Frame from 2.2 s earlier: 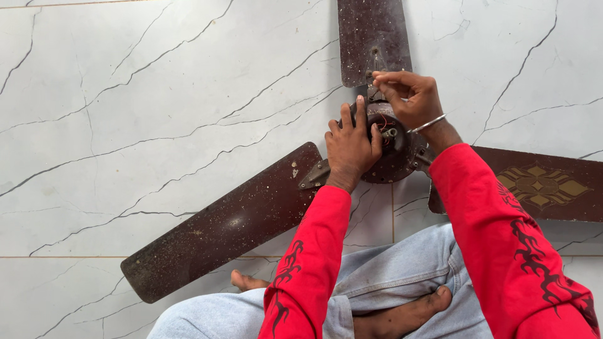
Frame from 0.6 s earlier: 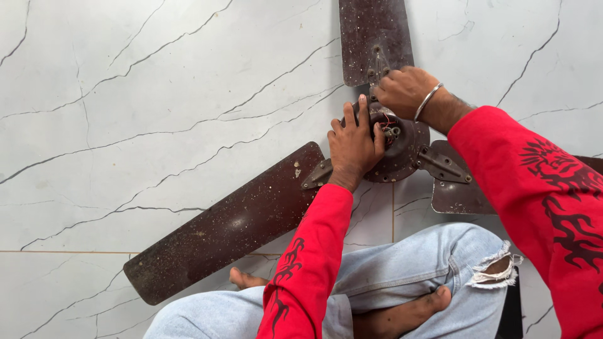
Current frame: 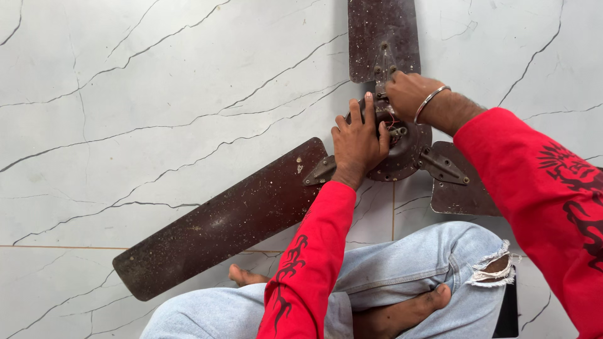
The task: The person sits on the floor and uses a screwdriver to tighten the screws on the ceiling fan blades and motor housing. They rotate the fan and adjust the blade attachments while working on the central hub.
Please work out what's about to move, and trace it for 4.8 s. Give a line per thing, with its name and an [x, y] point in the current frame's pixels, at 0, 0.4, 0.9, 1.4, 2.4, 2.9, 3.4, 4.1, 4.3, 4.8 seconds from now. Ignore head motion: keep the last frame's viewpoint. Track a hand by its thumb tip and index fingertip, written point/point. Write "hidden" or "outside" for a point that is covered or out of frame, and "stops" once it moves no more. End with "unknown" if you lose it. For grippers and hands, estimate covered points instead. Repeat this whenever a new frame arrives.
right hand: [393, 104]/[398, 93] [391, 100]/[396, 95] [384, 93]/[386, 98] [386, 88]/[397, 88] [400, 93]/[408, 90] [393, 94]/[400, 103] [400, 92]/[405, 92] [389, 94]/[393, 98] [407, 96]/[408, 95] [396, 96]/[405, 101]

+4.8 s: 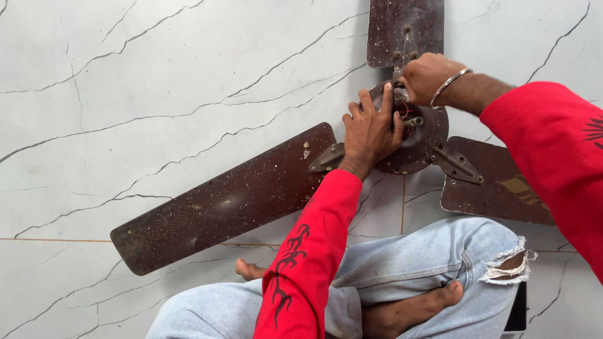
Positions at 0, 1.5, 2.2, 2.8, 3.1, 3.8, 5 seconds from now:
brown three-blade ceiling fan: [407, 128] [407, 128] [406, 126] [400, 128] [398, 127] [410, 130] [388, 136]
small screwdriver: [399, 82] [399, 80] [399, 83] [450, 101] [435, 131] hidden hidden
left hand: [396, 117]/[386, 83] [396, 117]/[386, 85] [395, 117]/[385, 85] [392, 116]/[383, 85] [388, 117]/[383, 86] [363, 75]/[337, 78] [368, 37]/[360, 45]
right hand: [406, 82]/[415, 88] [417, 86]/[419, 86] [402, 77]/[403, 90] [454, 100]/[443, 113] [432, 130]/[426, 135] [400, 124]/[407, 120] [391, 130]/[400, 127]

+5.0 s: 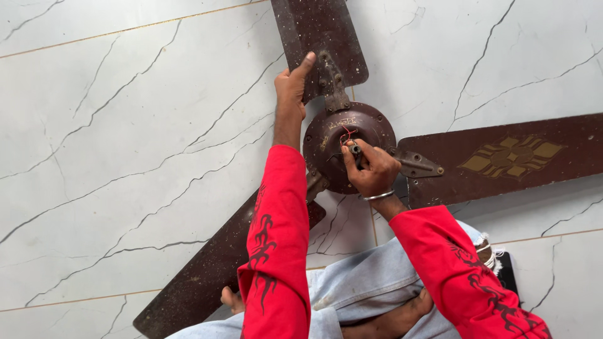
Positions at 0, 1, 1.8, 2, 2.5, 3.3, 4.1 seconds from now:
brown three-blade ceiling fan: [350, 148] [352, 147] [353, 148] [353, 147] [353, 149] [361, 145] [367, 146]
left hand: [313, 58]/[309, 66] [316, 62]/[310, 61] [310, 62]/[305, 62] [310, 63]/[306, 63] [313, 65]/[307, 67] [326, 134]/[310, 127] [334, 189]/[316, 177]
right hand: [345, 145]/[353, 141] [348, 145]/[355, 142] [347, 144]/[354, 142] [347, 144]/[354, 142] [348, 146]/[355, 141] [355, 144]/[364, 140] [372, 151]/[381, 132]

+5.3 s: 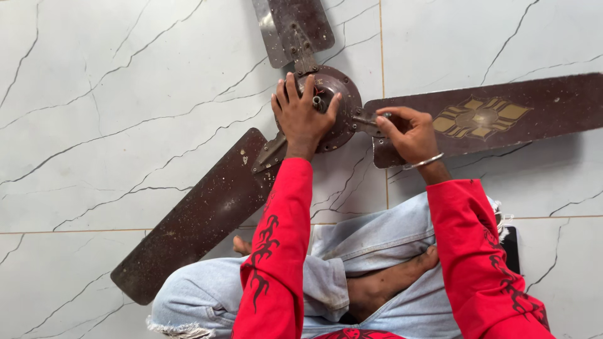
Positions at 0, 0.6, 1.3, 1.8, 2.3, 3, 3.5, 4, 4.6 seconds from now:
small screwdriver: [380, 117] [367, 114] [364, 115] [363, 118] [361, 116] [360, 112] [356, 113] stops
left hand: [336, 99]/[310, 79] [330, 90]/[309, 74] [331, 88]/[309, 71] stops
right hand: [379, 122]/[378, 115] [369, 115]/[371, 103] [363, 119]/[369, 110] [358, 122]/[369, 118] [357, 121]/[365, 116] [363, 115]/[362, 102] [358, 117]/[357, 104] [354, 116]/[356, 106] [353, 118]/[360, 111]

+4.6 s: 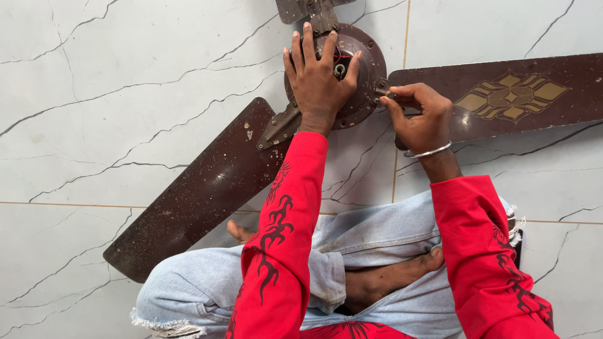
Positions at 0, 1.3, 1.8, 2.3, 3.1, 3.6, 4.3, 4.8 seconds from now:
small screwdriver: [386, 93] [396, 100] [394, 97] [399, 100] [399, 104] [403, 101] stops
left hand: [357, 56]/[332, 33] [362, 56]/[335, 33] [363, 54]/[337, 31] [366, 54]/[339, 31] stops
right hand: [384, 98]/[393, 91] [398, 98]/[393, 114] [394, 105]/[403, 107] [416, 107]/[418, 100] [398, 101]/[402, 119] [409, 109]/[415, 109] [410, 100]/[414, 117] [409, 107]/[417, 113]

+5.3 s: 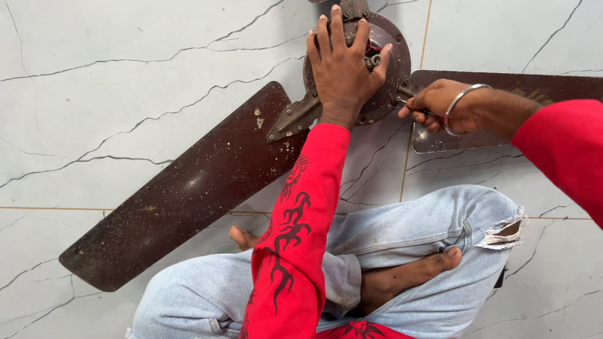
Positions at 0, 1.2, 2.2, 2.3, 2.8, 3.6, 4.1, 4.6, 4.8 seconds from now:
right hand: [409, 99]/[403, 117] [402, 104]/[410, 115] [418, 106]/[418, 114] [416, 105]/[419, 111] [411, 100]/[408, 119] [407, 104]/[405, 122] [408, 106]/[414, 112] [432, 114]/[431, 104] [424, 106]/[432, 102]

